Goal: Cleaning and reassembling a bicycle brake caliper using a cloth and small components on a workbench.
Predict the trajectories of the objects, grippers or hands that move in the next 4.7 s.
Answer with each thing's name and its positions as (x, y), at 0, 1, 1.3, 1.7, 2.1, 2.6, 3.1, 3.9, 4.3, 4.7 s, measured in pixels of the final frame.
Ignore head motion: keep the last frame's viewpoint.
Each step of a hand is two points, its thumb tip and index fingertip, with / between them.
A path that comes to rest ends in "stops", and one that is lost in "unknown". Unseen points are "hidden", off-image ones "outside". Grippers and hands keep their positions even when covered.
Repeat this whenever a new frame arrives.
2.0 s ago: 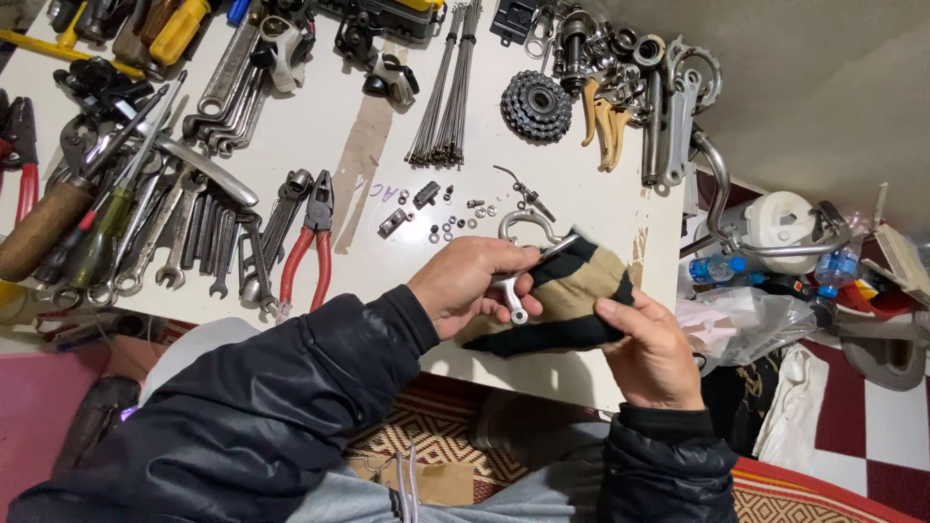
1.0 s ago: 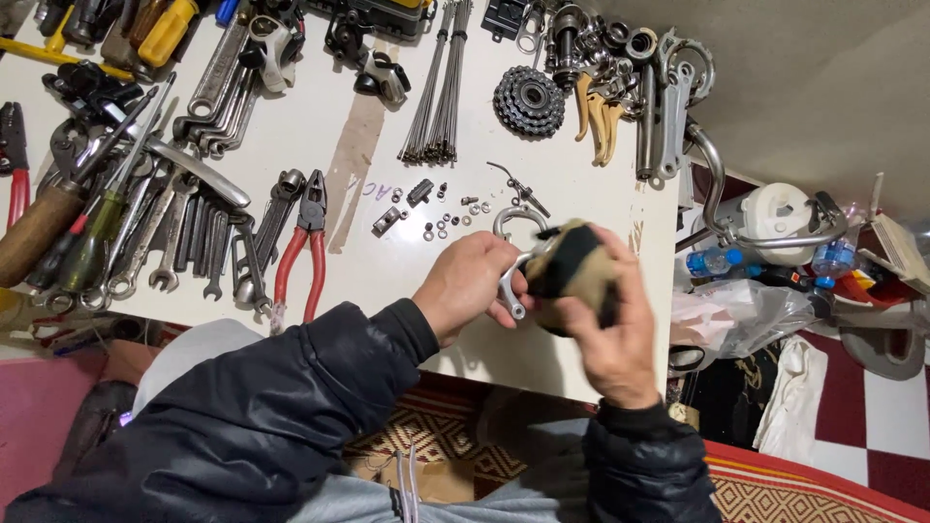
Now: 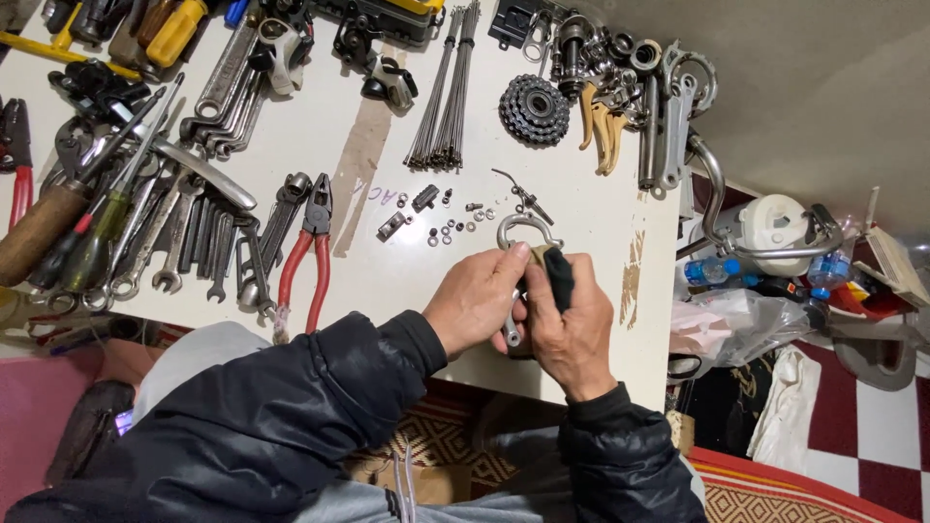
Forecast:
black and tan striped cloth: (546, 283) (554, 313) (565, 332) (555, 313) (547, 313) (583, 285) (543, 300) (563, 292) (543, 294) (546, 300)
silver Y-shaped brake caliper arm: (513, 308) (529, 292) (554, 277) (548, 266) (543, 257) (536, 245) hidden hidden hidden (516, 276)
left hand: (521, 245)/(524, 294) (534, 252)/(531, 298) (536, 276)/(533, 274) (540, 281)/(537, 288) (542, 284)/(537, 286) (519, 240)/(524, 248) (541, 255)/(527, 287) (555, 267)/(536, 260) (528, 239)/(538, 255) (523, 233)/(533, 247)
right hand: (523, 267)/(535, 278) (579, 257)/(560, 274) (643, 237)/(588, 252) (585, 252)/(558, 271) (563, 256)/(550, 281) (653, 248)/(608, 239) (541, 255)/(538, 252) (586, 243)/(582, 242) (531, 277)/(536, 254) (535, 287)/(537, 261)

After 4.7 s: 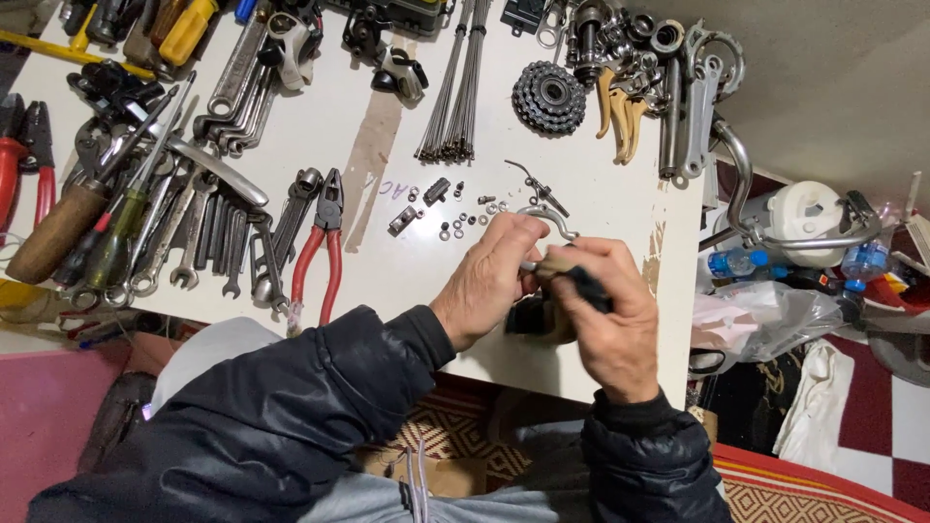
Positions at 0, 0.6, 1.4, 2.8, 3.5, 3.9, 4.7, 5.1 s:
black and tan striped cloth: (559, 292) (559, 306) (564, 289) (612, 297) (589, 277) (598, 249) (581, 303) (601, 260)
silver Y-shaped brake caliper arm: (529, 267) (537, 265) (530, 248) (534, 211) (566, 245) (551, 227) (581, 249) (553, 255)
left hand: (535, 223)/(547, 238) (530, 236)/(541, 225) (509, 215)/(529, 221) (548, 197)/(555, 192) (571, 239)/(586, 203) (566, 222)/(571, 231) (580, 259)/(603, 215) (561, 248)/(558, 274)
right hand: (548, 279)/(550, 251) (587, 239)/(579, 229) (581, 241)/(577, 224) (682, 227)/(687, 219) (632, 188)/(635, 182) (590, 220)/(591, 194) (614, 217)/(617, 228) (599, 246)/(609, 238)

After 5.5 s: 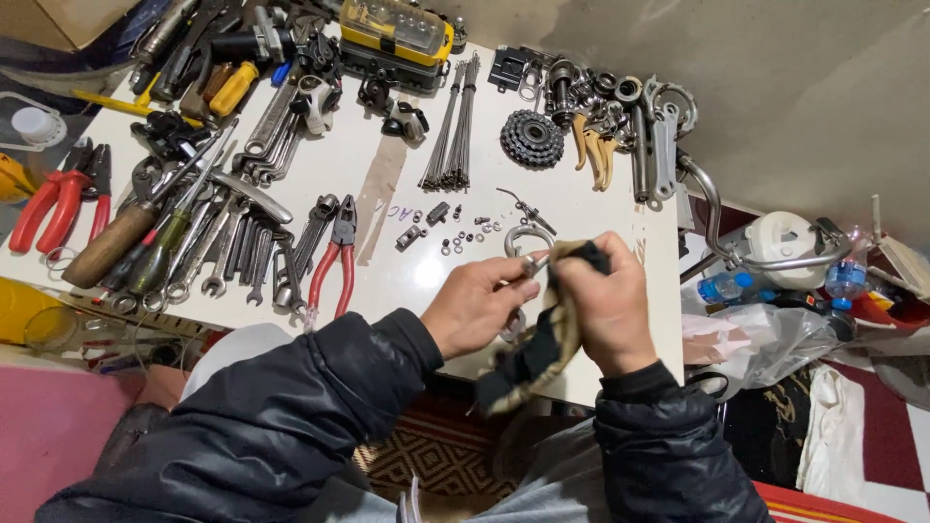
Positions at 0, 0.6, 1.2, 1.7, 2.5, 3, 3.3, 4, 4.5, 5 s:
black and tan striped cloth: (543, 334) (559, 300) (576, 289) (535, 313) (533, 339) (536, 343) (584, 287) (543, 337) (570, 303) (534, 305)
silver Y-shaped brake caliper arm: (525, 288) (511, 268) (511, 264) (516, 278) (526, 273) (533, 270) (520, 266) (545, 306) (547, 313) hidden
left hand: (529, 284)/(541, 265) (524, 262)/(530, 269) (519, 259)/(524, 269) (517, 284)/(522, 303) (524, 293)/(529, 292) (523, 287)/(530, 283) (509, 279)/(516, 281) (529, 303)/(542, 305) (535, 318)/(544, 321) (510, 305)/(506, 322)
right hand: (563, 268)/(572, 267) (574, 252)/(575, 226) (624, 238)/(621, 227) (532, 275)/(532, 245) (550, 260)/(545, 257) (559, 254)/(556, 255) (616, 238)/(616, 225) (547, 289)/(549, 254) (597, 254)/(589, 247) (534, 300)/(533, 288)

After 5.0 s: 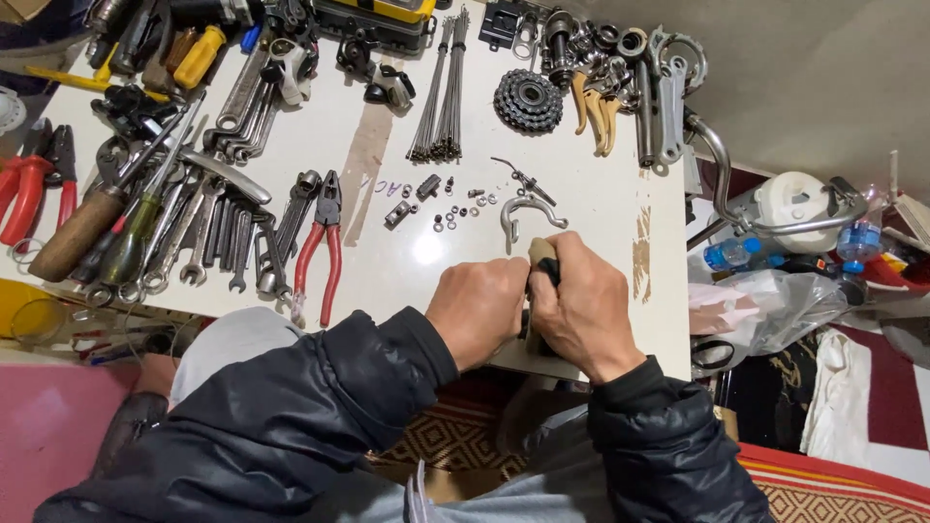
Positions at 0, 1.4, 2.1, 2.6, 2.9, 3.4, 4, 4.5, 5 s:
black and tan striped cloth: (541, 276) (619, 293) (589, 312) (544, 273) (563, 296) (627, 268) (639, 262) (628, 270) (608, 267)
silver Y-shaped brake caliper arm: hidden (511, 233) (517, 250) (526, 278) (532, 277) (533, 262) (531, 252) (559, 254) (559, 254)
left hand: (515, 276)/(511, 295) (497, 248)/(496, 245) (507, 253)/(482, 228) (520, 281)/(508, 253) (522, 281)/(505, 259) (507, 249)/(498, 250) (501, 253)/(472, 243) (477, 189)/(476, 211) (441, 164)/(487, 216)
right hand: (540, 270)/(539, 257) (641, 232)/(645, 222) (586, 290)/(589, 242) (543, 264)/(539, 223) (578, 243)/(589, 218) (653, 213)/(673, 204) (666, 211)/(696, 193) (644, 228)/(674, 201) (606, 245)/(626, 223)

